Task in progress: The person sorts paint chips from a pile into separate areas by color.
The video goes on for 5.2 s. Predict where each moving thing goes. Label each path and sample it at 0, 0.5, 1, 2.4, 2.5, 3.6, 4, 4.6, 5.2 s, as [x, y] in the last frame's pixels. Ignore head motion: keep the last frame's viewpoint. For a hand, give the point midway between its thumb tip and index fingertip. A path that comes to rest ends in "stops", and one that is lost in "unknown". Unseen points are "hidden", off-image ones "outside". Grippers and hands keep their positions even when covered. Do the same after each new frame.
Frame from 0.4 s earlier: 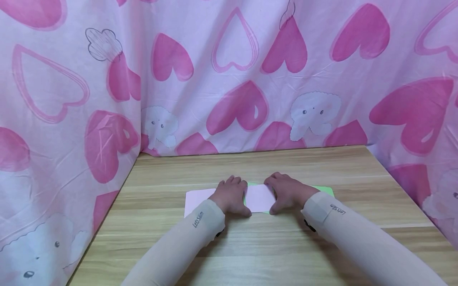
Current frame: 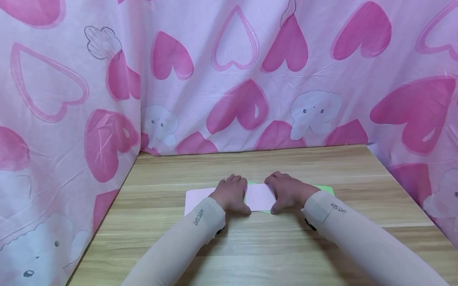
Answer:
pink paint chip: [259, 197] [259, 197] [256, 195] [217, 200] [213, 201] [198, 202] stops
left hand: [249, 200] [249, 202] [244, 200] [205, 205] [202, 206] [187, 208] [187, 209] [190, 208] [216, 198]
right hand: [269, 200] [270, 200] [266, 197] [227, 201] [223, 202] [208, 205] [207, 205] [210, 203] [238, 197]

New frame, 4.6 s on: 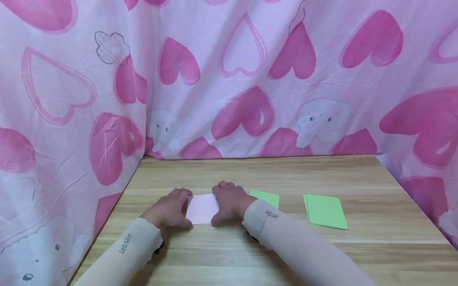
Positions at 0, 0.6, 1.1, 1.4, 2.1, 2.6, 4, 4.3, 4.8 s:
green paint chip: [264, 203] [264, 203] [264, 203] [264, 203] [264, 205] [263, 205] [298, 203] [310, 205] [323, 207]
left hand: [192, 214] [219, 205] [242, 203] [250, 203] [254, 205] [255, 206] [286, 205] [297, 207] [312, 209]
right hand: [213, 210] [241, 205] [266, 203] [272, 206] [274, 210] [274, 210] [307, 206] [318, 209] [332, 212]

